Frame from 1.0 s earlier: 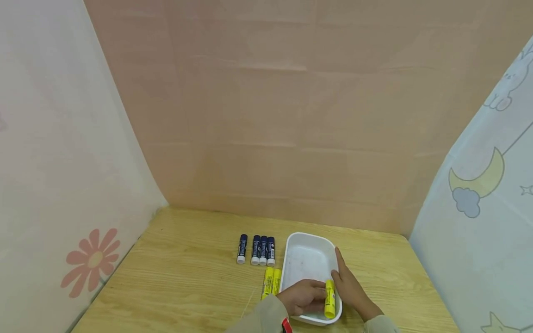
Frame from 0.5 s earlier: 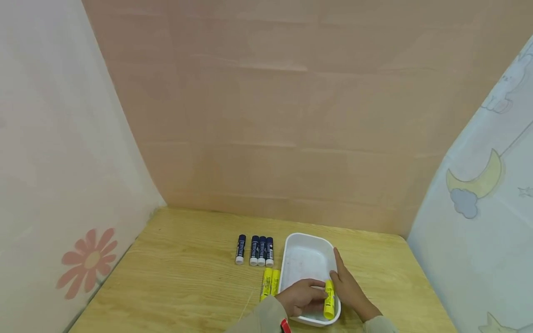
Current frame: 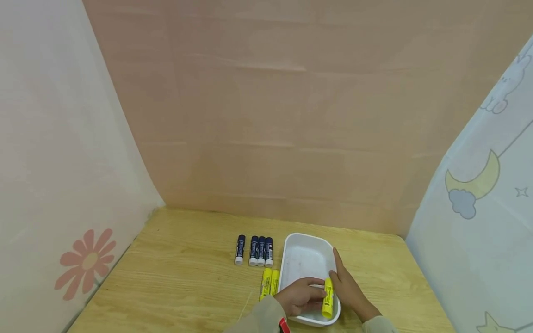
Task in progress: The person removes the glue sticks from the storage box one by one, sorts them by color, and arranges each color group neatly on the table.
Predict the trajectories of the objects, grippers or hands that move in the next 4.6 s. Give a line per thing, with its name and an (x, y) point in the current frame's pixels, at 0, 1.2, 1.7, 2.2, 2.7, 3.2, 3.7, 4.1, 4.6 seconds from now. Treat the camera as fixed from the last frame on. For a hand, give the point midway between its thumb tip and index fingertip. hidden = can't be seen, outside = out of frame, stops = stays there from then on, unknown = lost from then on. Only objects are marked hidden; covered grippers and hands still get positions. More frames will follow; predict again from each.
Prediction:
yellow glue stick: (328, 299) (328, 298) (324, 293) (305, 274) (264, 263) (248, 273) (247, 278) (249, 280) (252, 285)
left hand: (332, 292) (332, 293) (328, 288) (306, 268) (264, 258) (246, 268) (246, 272) (249, 275) (255, 280)

